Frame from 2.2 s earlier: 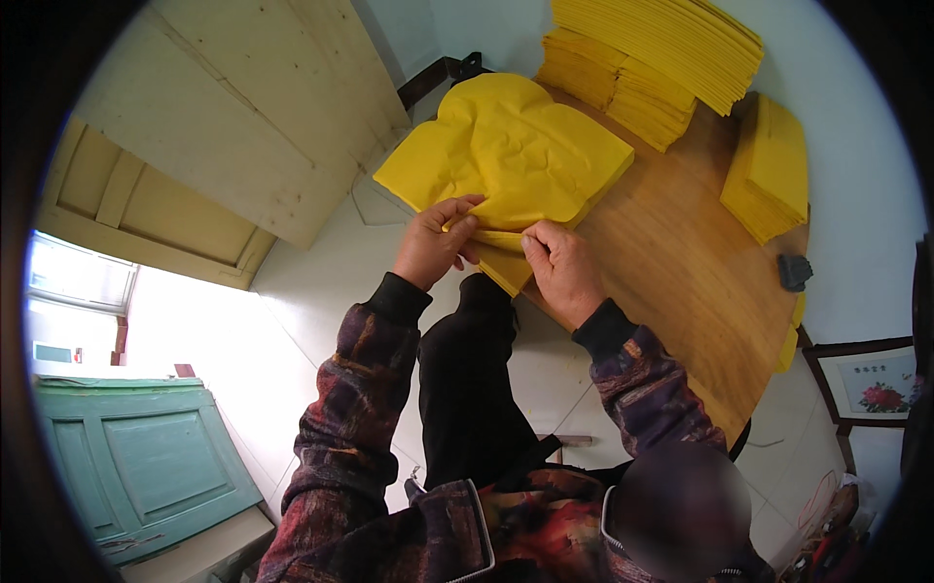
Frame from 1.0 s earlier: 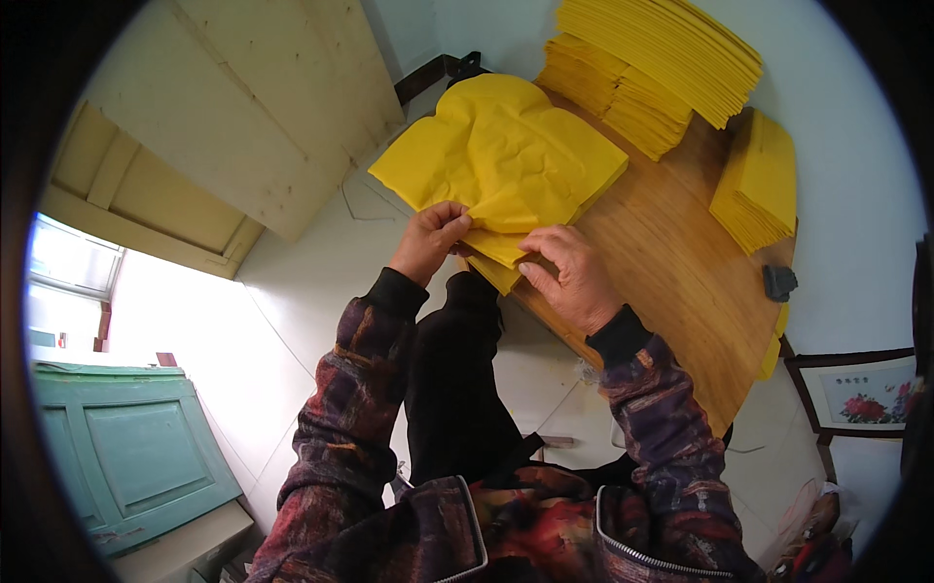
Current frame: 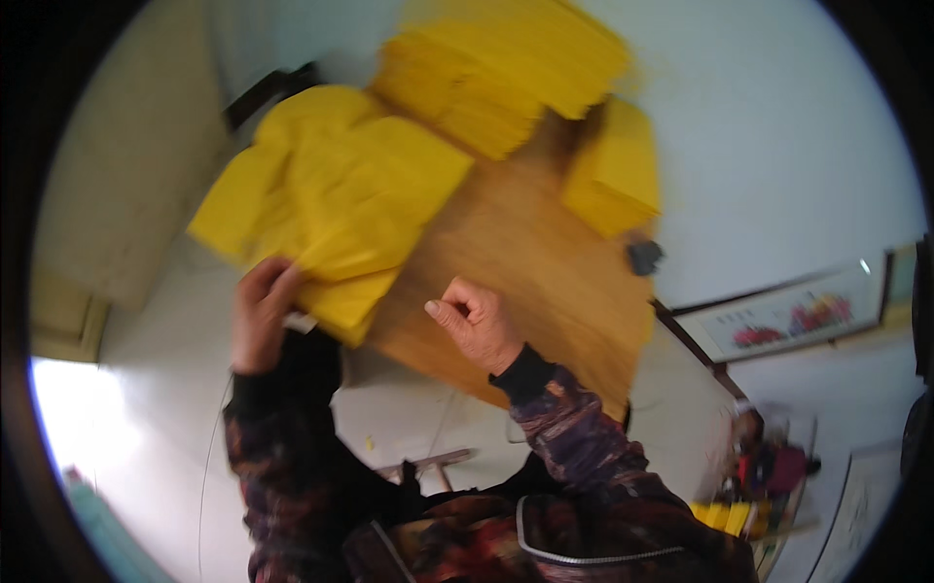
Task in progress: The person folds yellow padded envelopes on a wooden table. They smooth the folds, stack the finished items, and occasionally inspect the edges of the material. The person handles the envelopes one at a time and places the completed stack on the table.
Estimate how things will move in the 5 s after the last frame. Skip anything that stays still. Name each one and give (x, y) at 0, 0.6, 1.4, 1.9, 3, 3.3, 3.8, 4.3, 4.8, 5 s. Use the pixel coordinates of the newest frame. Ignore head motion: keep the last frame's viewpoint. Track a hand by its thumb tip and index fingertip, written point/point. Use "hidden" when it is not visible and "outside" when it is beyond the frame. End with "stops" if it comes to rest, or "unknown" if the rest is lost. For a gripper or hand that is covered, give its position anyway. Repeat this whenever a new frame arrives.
stack of unfolded yellow sheets: (333, 197) (329, 204) (310, 209) stops
left hand: (296, 268)/(303, 276) (294, 269)/(303, 276) (312, 261)/(320, 267) (321, 276)/(325, 270) (320, 280)/(324, 273) (321, 272)/(325, 273) (318, 266)/(324, 272) (319, 263)/(323, 272) (322, 285)/(324, 273) (322, 273)/(322, 274)
right hand: (440, 303)/(456, 312) (640, 262)/(641, 262) (383, 296)/(373, 287) (372, 281)/(388, 283) (371, 295)/(382, 285) (378, 292)/(372, 261) (379, 296)/(368, 277) (381, 302)/(387, 292) (375, 293)/(384, 282) (384, 293)/(383, 270)

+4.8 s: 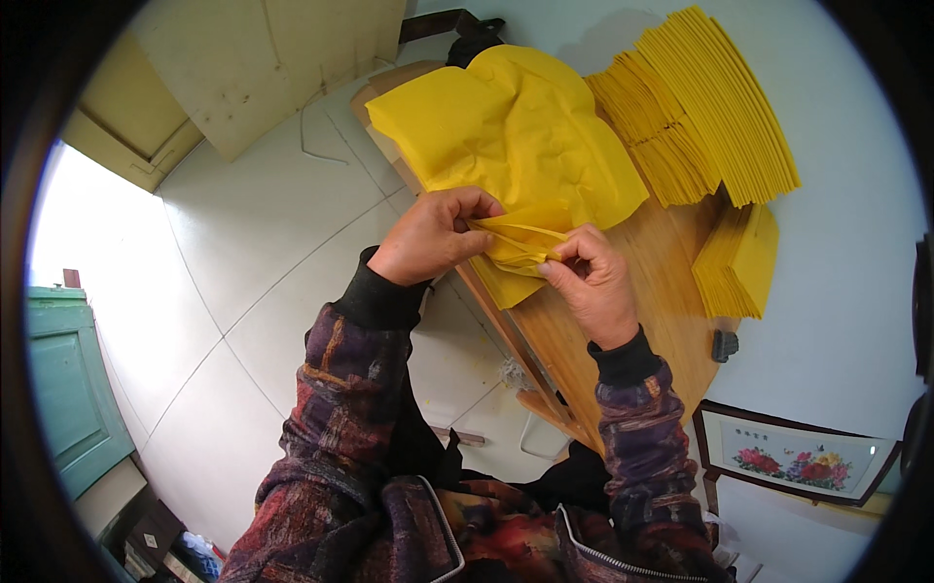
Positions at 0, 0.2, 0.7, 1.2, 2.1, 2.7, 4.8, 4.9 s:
right hand: (542, 267)/(556, 263) (548, 272)/(563, 253) (539, 275)/(554, 271) (540, 272)/(551, 270) (540, 278)/(546, 279) (543, 269)/(546, 271) (707, 343)/(707, 352) (628, 333)/(633, 334)

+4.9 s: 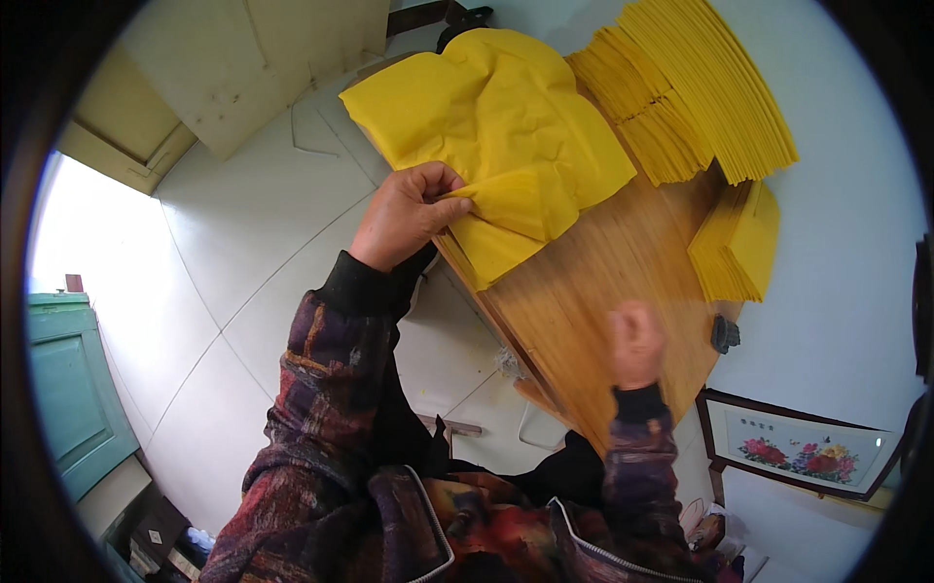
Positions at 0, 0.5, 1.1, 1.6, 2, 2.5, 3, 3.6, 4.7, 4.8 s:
right hand: (619, 317)/(625, 319) (530, 268)/(520, 251) (536, 261)/(534, 255) (536, 244)/(537, 244) (553, 238)/(557, 226) (541, 258)/(531, 240) (543, 258)/(532, 243) (521, 272)/(512, 254) (510, 264)/(516, 264) (511, 265)/(518, 265)

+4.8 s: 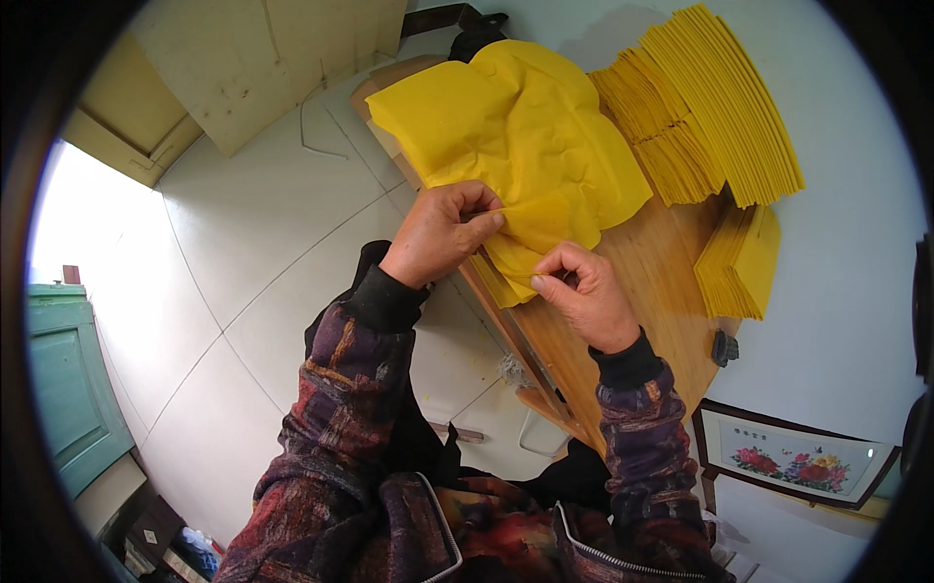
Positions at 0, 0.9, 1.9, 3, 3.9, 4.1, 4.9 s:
right hand: (536, 282)/(542, 283) (545, 277)/(553, 251) (536, 277)/(552, 273) (718, 345)/(719, 353) (547, 283)/(553, 278) (546, 278)/(557, 274) (548, 276)/(552, 261)

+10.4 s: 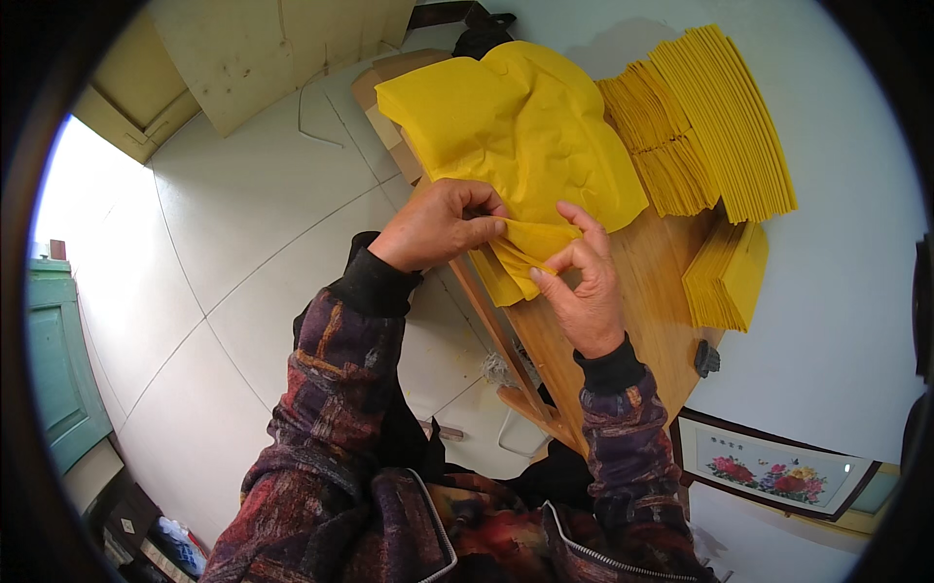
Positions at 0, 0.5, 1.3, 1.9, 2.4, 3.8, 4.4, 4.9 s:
left hand: (500, 228)/(498, 229) (494, 221)/(502, 224) (500, 240)/(506, 220) (497, 247)/(507, 225) (504, 229)/(500, 224) (499, 242)/(504, 225) (504, 226)/(501, 223) (504, 228)/(503, 226)
right hand: (536, 272)/(554, 274) (538, 272)/(558, 275) (539, 271)/(559, 274) (541, 271)/(560, 273) (543, 277)/(558, 242) (542, 266)/(555, 269) (541, 275)/(543, 265) (541, 272)/(556, 273)

